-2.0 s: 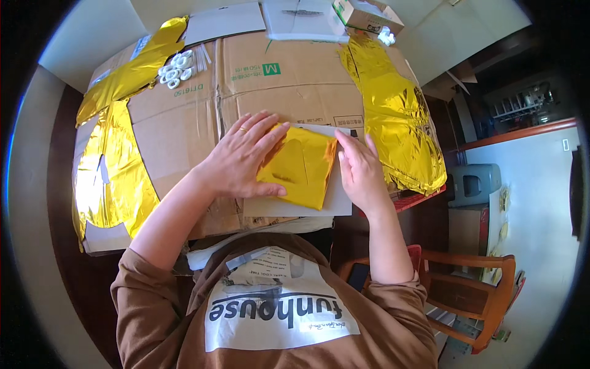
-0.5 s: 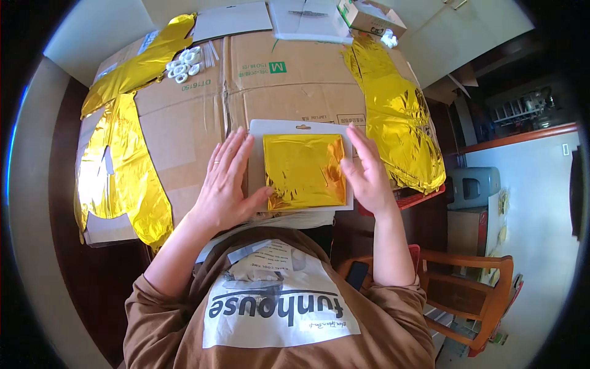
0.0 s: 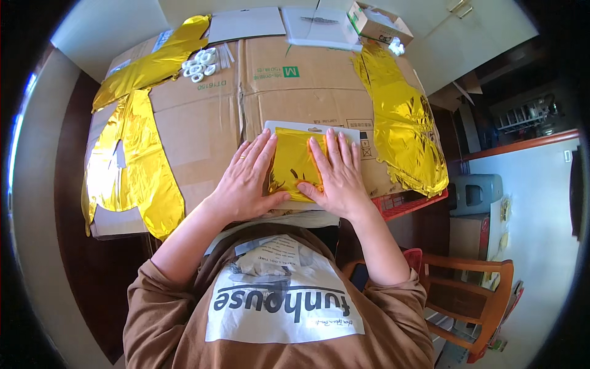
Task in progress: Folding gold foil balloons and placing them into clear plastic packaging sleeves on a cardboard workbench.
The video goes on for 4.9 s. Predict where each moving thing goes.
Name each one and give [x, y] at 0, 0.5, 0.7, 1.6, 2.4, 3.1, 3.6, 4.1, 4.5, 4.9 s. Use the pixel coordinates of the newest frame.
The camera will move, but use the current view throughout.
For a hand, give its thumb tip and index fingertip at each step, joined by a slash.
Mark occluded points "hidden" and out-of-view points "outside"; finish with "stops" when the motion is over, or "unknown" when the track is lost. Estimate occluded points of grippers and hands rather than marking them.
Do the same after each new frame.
folded gold foil balloon: [304, 166] [304, 166] [304, 166] [304, 166] [304, 166] [304, 166] [310, 173] [341, 207] [327, 196] [328, 192]
white backing card with hang hole: [307, 164] [307, 164] [307, 164] [307, 164] [307, 164] [305, 165] [308, 176] [334, 203] [319, 194] [324, 188]
clear plastic sleeve with warning text: hidden hidden hidden [315, 33] [308, 69] [304, 83] [303, 97] [300, 110] [304, 124] [305, 131]
left hand: [285, 193]/[273, 136] [301, 185]/[291, 135] [300, 187]/[290, 136] [294, 186]/[282, 137] [288, 80]/[314, 57] [273, 87]/[283, 78] [273, 93]/[283, 85] [279, 127]/[291, 117] [282, 152]/[295, 142] [275, 160]/[287, 149]
right hand: [300, 185]/[314, 138] [304, 184]/[324, 136] [312, 178]/[335, 137] [320, 38]/[331, 40] [306, 69]/[312, 70] [353, 195]/[365, 195] [332, 209]/[320, 200] [363, 232]/[364, 221] [352, 212]/[351, 204] [348, 213]/[349, 205]

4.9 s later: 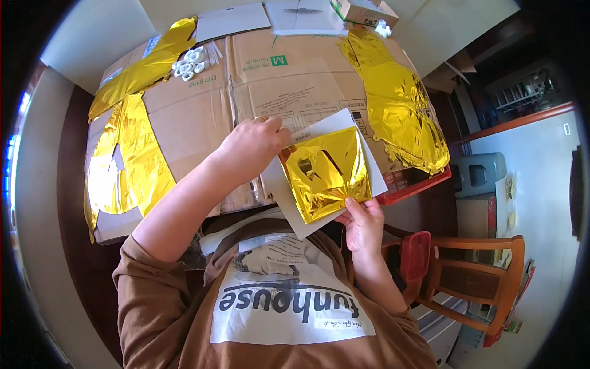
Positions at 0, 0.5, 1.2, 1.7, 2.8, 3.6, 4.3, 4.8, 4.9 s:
folded gold foil balloon: [326, 173] [315, 174] [292, 171] [288, 174] [284, 162] [290, 172] [284, 176] [280, 179] [279, 180]
white backing card with hang hole: [323, 173] [312, 173] [288, 174] [285, 183] [283, 171] [288, 181] [280, 187] stops
clear plastic sleeve with warning text: [297, 115] [299, 131] [283, 143] [283, 162] [280, 166] [286, 178] [278, 182] stops
left hand: [270, 146]/[281, 135] [270, 161]/[281, 143] [256, 182]/[265, 170] [248, 183]/[255, 169] [250, 219]/[222, 180] [238, 241]/[237, 216] [272, 134]/[271, 136] [266, 142]/[264, 144] [265, 139]/[261, 142]
right hand: [349, 195]/[350, 187] [337, 200]/[338, 189] [318, 199]/[317, 191] [328, 206]/[327, 187] [327, 204]/[323, 196] [322, 214]/[319, 206] [315, 222]/[312, 207] [310, 227]/[303, 217] [310, 225]/[304, 217]

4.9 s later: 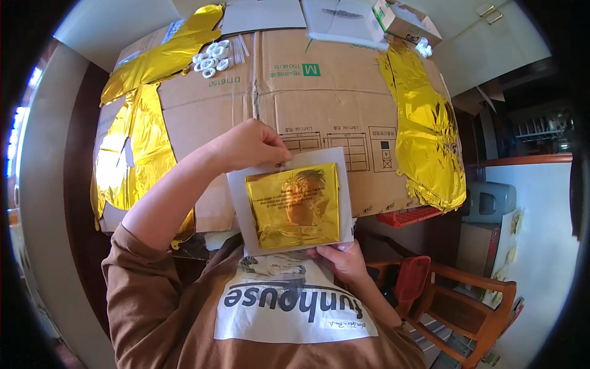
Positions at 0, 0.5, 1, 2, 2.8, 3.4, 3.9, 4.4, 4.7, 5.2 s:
folded gold foil balloon: [295, 206] [294, 206] [300, 208] [306, 192] [312, 179] [310, 176] [308, 174] stops
white backing card with hang hole: [291, 203] [290, 204] [295, 204] [302, 189] [308, 177] [307, 174] [303, 171] stops
clear plastic sleeve with warning text: [291, 203] [290, 204] [295, 204] [302, 189] [308, 177] [307, 176] [303, 173] stops
left hand: [286, 157]/[281, 158] [286, 160]/[280, 160] [277, 153]/[276, 160] [266, 129]/[265, 107] [276, 224]/[279, 205] [277, 224]/[286, 208] [277, 219]/[277, 182] [297, 223]/[308, 202] [301, 219]/[307, 200] [300, 217]/[300, 210]
right hand: [318, 247]/[313, 238] [320, 249]/[311, 231] [325, 243]/[318, 232] [324, 231]/[322, 227] [351, 223]/[363, 219] [348, 217]/[352, 192] [348, 211]/[351, 187] [352, 203]/[357, 181] [283, 63]/[288, 65] [278, 47]/[287, 49]

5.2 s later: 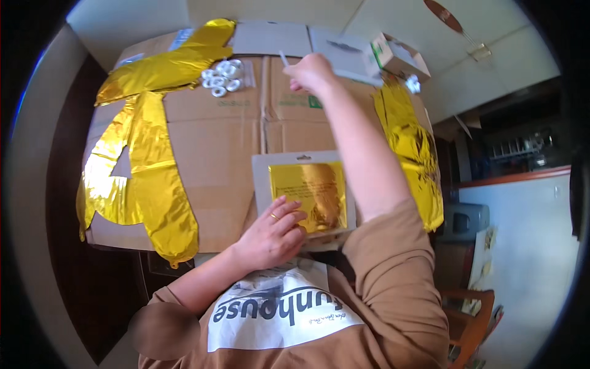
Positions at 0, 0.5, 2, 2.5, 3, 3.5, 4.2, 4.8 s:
folded gold foil balloon: [308, 196] [309, 196] [305, 186] [309, 192] [310, 189] [307, 181] [304, 187] [307, 194]
white backing card with hang hole: [303, 195] [306, 194] [302, 185] [306, 192] [308, 189] [304, 181] [303, 188] [304, 195]
clear plastic sleeve with warning text: [303, 196] [306, 195] [302, 186] [306, 193] [308, 190] [304, 180] [304, 189] [306, 197]
thin clear plastic straw: [285, 61] [328, 246] [324, 218] hidden hidden hidden hidden hidden
left hand: [300, 240]/[300, 233] [293, 236]/[301, 230] [295, 234]/[301, 230] [277, 243]/[275, 230] [268, 234]/[270, 216] [335, 225]/[354, 216] [336, 233]/[351, 227] [327, 255]/[341, 246]
right hand: [286, 75]/[292, 77] [346, 252]/[350, 252] [352, 216]/[352, 208] [339, 242]/[341, 236] [344, 242]/[346, 235] [356, 230]/[362, 222] [353, 241]/[358, 239] [345, 254]/[352, 249]

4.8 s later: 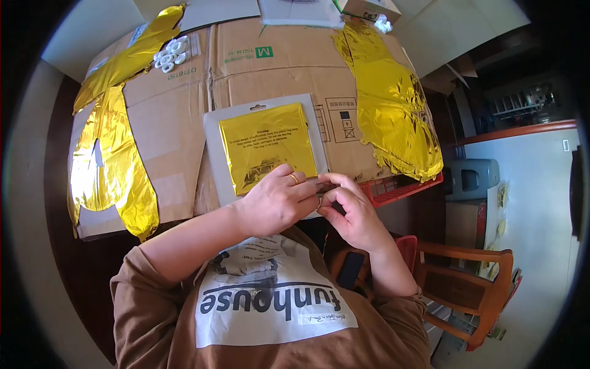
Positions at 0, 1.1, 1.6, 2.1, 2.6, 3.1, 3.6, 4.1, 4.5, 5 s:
folded gold foil balloon: [267, 148] [270, 149] [270, 149] [270, 149] [270, 149] [270, 149] [298, 198] [303, 145] [411, 243] [429, 186]
white backing card with hang hole: [265, 149] [268, 150] [268, 150] [268, 150] [268, 150] [268, 150] [294, 195] [294, 141] [407, 238] [432, 183]
clear plastic sleeve with warning text: [265, 149] [266, 152] [266, 152] [268, 152] [268, 147] [268, 147] [293, 195] [293, 141] [408, 238] [433, 183]
left hand: [299, 214]/[311, 201] [125, 238]/[122, 241] [152, 259]/[144, 255] [233, 217]/[231, 206] [225, 198]/[213, 184] [259, 197]/[261, 155] [258, 227]/[278, 204] [250, 221]/[256, 199] [218, 224]/[225, 218] [210, 205]/[222, 199]
right hand: [320, 210]/[326, 203] [333, 209]/[337, 197] [327, 197]/[319, 173] [324, 191]/[322, 179] [327, 182]/[355, 179] [279, 166]/[292, 121] [323, 140]/[320, 133] [334, 132]/[345, 134] [432, 230]/[430, 232] [431, 198]/[433, 197]

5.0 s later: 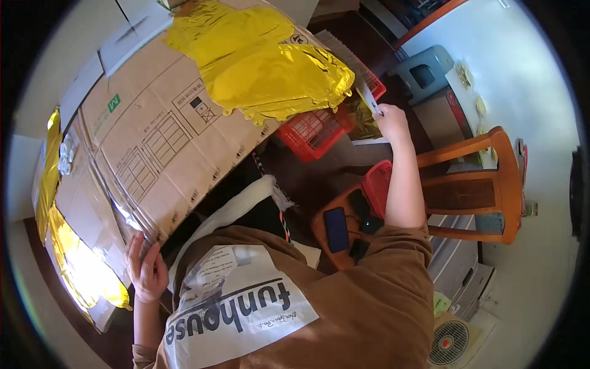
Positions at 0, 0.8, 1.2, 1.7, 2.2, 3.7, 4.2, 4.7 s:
gold foil letter A balloon: [81, 263] [81, 263] [81, 263] [81, 263] [82, 268] [73, 270] [76, 300] hidden
left hand: [152, 253]/[154, 244] [157, 255]/[156, 244] [147, 275]/[138, 267] [127, 295]/[116, 283] [107, 286]/[109, 289] [52, 295]/[55, 291] [63, 335]/[63, 329] unknown
right hand: [374, 114]/[376, 112] [307, 91]/[308, 86] [289, 195]/[288, 187] [109, 253]/[105, 248] [109, 263]/[104, 260] [86, 254]/[66, 239] [89, 246]/[70, 227] [87, 242]/[70, 226]

